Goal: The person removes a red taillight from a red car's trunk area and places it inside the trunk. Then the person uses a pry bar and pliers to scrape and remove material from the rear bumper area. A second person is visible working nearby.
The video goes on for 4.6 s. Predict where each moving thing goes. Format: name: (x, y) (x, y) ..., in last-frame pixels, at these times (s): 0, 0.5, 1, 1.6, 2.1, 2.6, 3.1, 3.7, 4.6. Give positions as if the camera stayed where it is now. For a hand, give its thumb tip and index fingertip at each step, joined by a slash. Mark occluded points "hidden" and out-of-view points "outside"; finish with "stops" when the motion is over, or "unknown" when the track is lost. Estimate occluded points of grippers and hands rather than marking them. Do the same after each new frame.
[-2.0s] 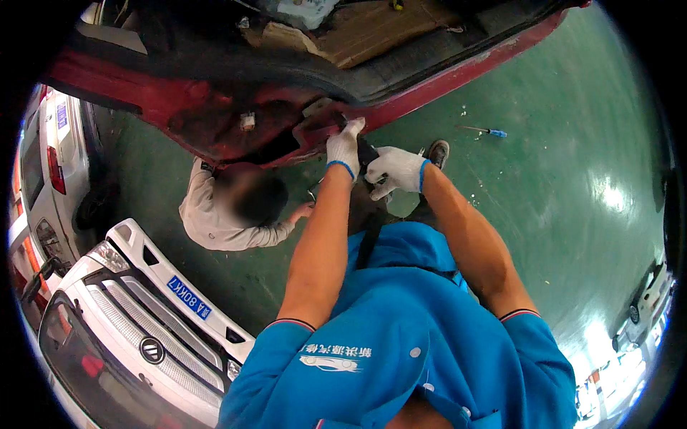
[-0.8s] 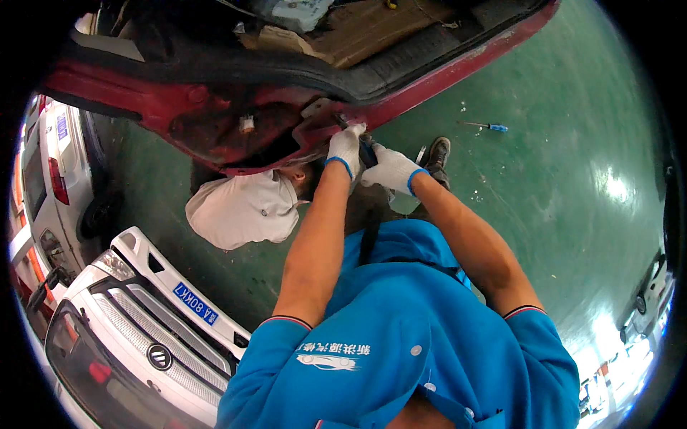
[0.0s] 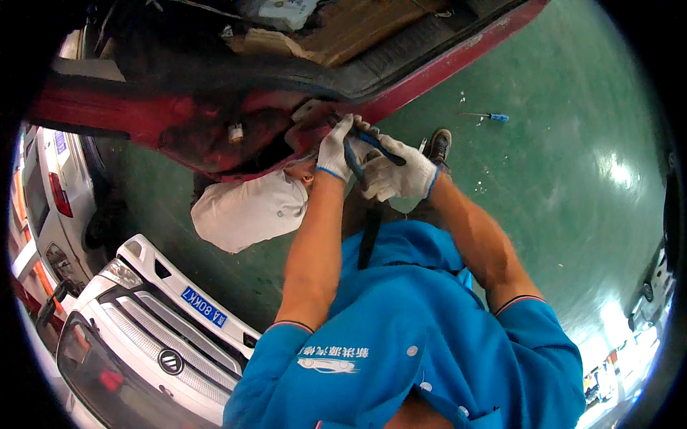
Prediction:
blue-and-black handled pliers: (360, 145) (354, 151) (395, 169) (439, 173) (463, 163) (495, 151) (479, 156) (495, 214) (487, 230)
left hand: (349, 114)/(357, 119) (338, 121)/(351, 127) (362, 141)/(367, 129) (399, 121)/(411, 115) (383, 71)/(387, 75) (374, 52)/(378, 55) (368, 188)/(367, 187) (342, 181)/(343, 182) (301, 140)/(286, 130)
right hand: (388, 136)/(359, 168) (359, 181)/(359, 175) (422, 216)/(407, 178) (463, 228)/(432, 184) (480, 218)/(459, 187) (499, 201)/(486, 176) (484, 187)/(479, 179) (490, 229)/(490, 229) (478, 255)/(477, 251)

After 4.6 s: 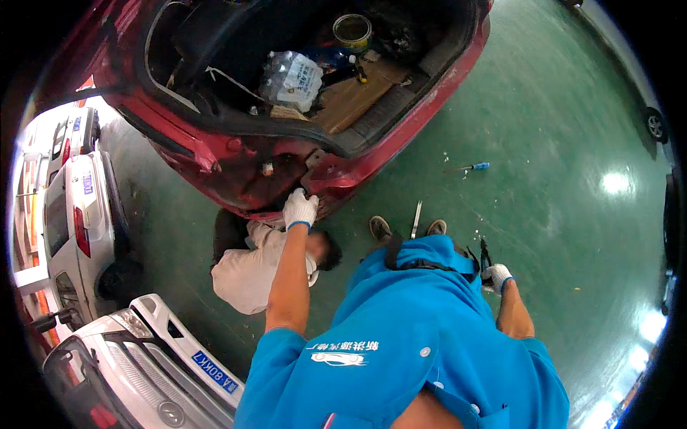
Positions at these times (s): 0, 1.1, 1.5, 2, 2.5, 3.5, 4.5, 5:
blue-and-black handled pliers: (485, 258) (477, 260) (473, 260) (482, 237) (496, 261) (472, 215) (459, 190) (459, 190)
flat metal pry bar: (416, 219) (416, 219) (416, 219) (416, 219) (416, 219) (416, 219) (459, 215) (492, 147)
left hand: (314, 196)/(301, 190) (309, 199)/(298, 196) (332, 227)/(316, 217) (356, 282)/(345, 276) (371, 280)/(364, 274) (421, 255)/(410, 255) (467, 208)/(466, 211) (519, 138)/(514, 139)
right hand: (482, 284)/(481, 280) (474, 287)/(471, 281) (472, 284)/(472, 283) (483, 264)/(485, 260) (494, 267)/(496, 270) (475, 216)/(477, 216) (480, 219)/(479, 211) (528, 155)/(520, 155)

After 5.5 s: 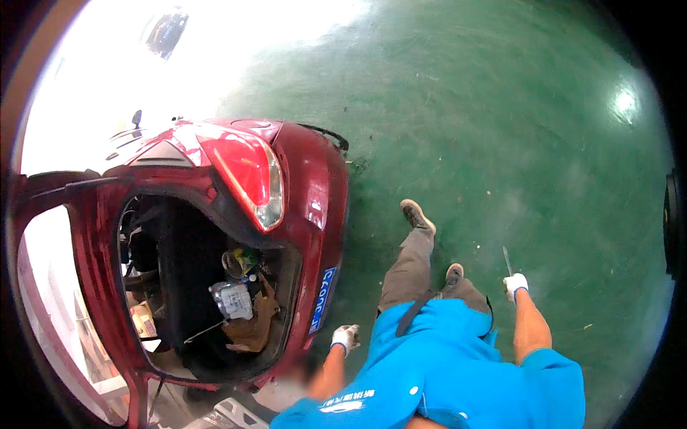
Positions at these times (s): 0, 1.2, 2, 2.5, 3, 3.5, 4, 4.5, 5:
flat metal pry bar: (509, 266) (470, 93) (413, 86) (367, 80) (362, 96) (355, 85) (361, 92) (374, 93) (406, 68)
left hand: (356, 325)/(357, 327) (365, 206)/(367, 210) (405, 206)/(408, 214) (365, 153)/(366, 160) (343, 121)/(341, 125) (350, 120)/(349, 125) (369, 109)/(367, 112) (361, 107)/(357, 111) (411, 204)/(410, 212)
right hand: (505, 280)/(505, 281) (475, 103)/(478, 107) (419, 85)/(421, 86) (373, 77)/(376, 81) (364, 87)/(368, 93) (359, 76)/(363, 82) (368, 88)/(372, 92) (385, 91)/(386, 94) (417, 65)/(417, 64)

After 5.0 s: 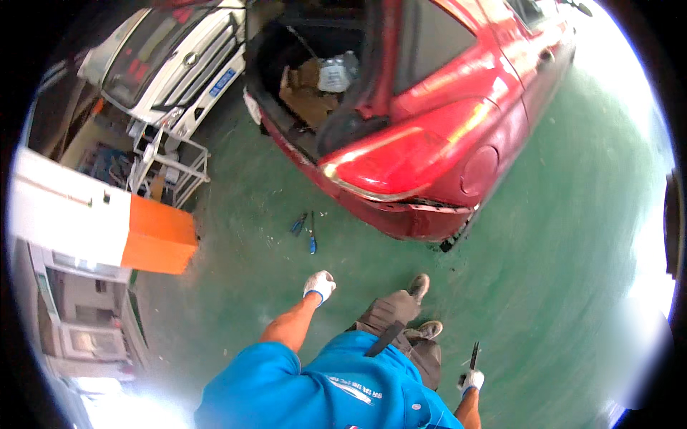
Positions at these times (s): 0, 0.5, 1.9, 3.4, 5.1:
flat metal pry bar: (473, 359) (460, 342) (424, 309) (390, 357) (397, 329)
loose red taillight: hidden (350, 122) (350, 122) (359, 114) (298, 102)
left hand: (334, 285)/(331, 280) (324, 222)/(323, 221) (330, 223)/(332, 223) (341, 147)/(345, 133) (270, 128)/(291, 119)
right hand: (468, 371)/(467, 372) (451, 355)/(451, 354) (420, 326)/(418, 330) (380, 368)/(381, 368) (389, 342)/(392, 342)

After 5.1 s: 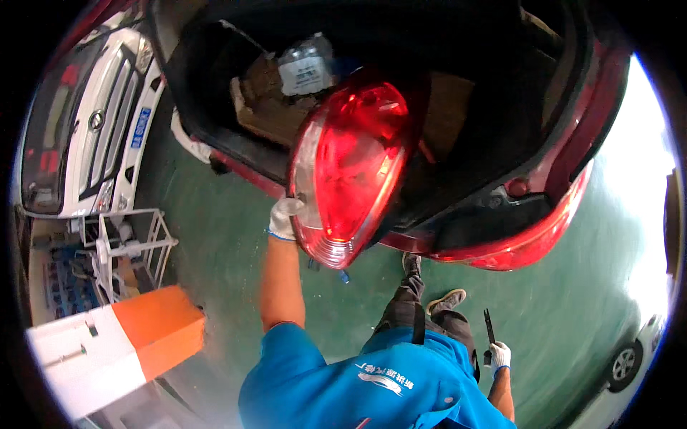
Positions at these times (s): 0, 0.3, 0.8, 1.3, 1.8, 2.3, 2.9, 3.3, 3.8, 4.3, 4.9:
flat metal pry bar: (489, 330) (491, 327) (488, 322) (481, 330) (480, 333) (458, 346) (438, 365) (451, 347) (451, 342) (444, 345) (444, 344)
loose red taillight: (352, 166) (344, 181) (344, 226) (337, 247) (339, 209) (361, 152) (360, 145) (324, 158) (319, 163) (321, 161) (348, 147)
left hand: (293, 209)/(313, 178) (310, 238)/(315, 194) (318, 243)/(321, 214) (293, 291)/(306, 255) (265, 227)/(291, 208) (323, 148)/(338, 150) (320, 123)/(332, 129) (255, 137)/(268, 140) (241, 142)/(254, 144) (257, 133)/(270, 141) (308, 139)/(321, 133)
right hand: (491, 345)/(490, 343) (492, 341)/(491, 339) (490, 335)/(488, 333) (481, 343)/(480, 341) (476, 347)/(475, 344) (454, 358)/(454, 356) (434, 372)/(435, 371) (442, 362)/(444, 359) (447, 356)/(447, 354) (440, 358)/(440, 359) (437, 359)/(440, 355)

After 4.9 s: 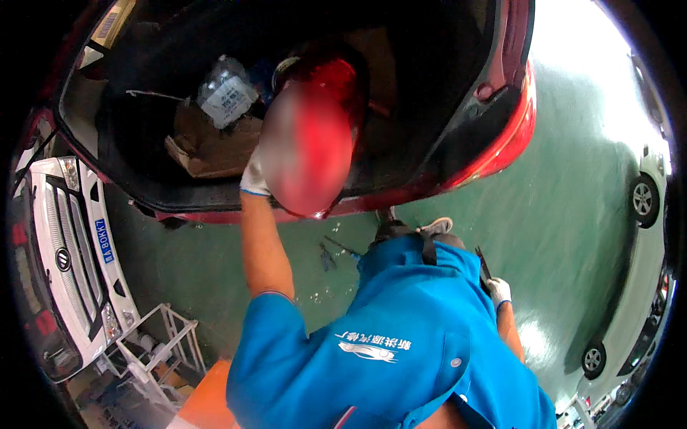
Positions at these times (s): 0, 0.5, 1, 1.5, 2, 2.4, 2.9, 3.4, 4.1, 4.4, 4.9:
flat metal pry bar: (484, 267) (490, 285) (491, 251) (490, 220) (463, 217) (440, 231) (402, 258) (334, 256) (218, 250) (173, 239) (155, 198)
loose red taillight: (313, 137) (363, 113) (367, 97) (345, 102) stops
left hand: (273, 149)/(280, 139) (362, 104)/(358, 83) (353, 114)/(347, 109) (366, 185)/(352, 174) (390, 352)/(385, 345) (361, 334)/(359, 332) (301, 346)/(302, 344) (289, 344)/(292, 343) (245, 336)/(248, 335) (203, 310)/(205, 307) (180, 297)/(183, 296)
right hand: (487, 283)/(486, 278) (489, 304)/(490, 305) (499, 283)/(499, 281) (496, 225)/(497, 226) (469, 221)/(471, 225) (449, 234)/(451, 236) (411, 271)/(415, 273) (348, 266)/(351, 266) (228, 260)/(233, 257) (178, 254)/(187, 253) (158, 223)/(164, 225)

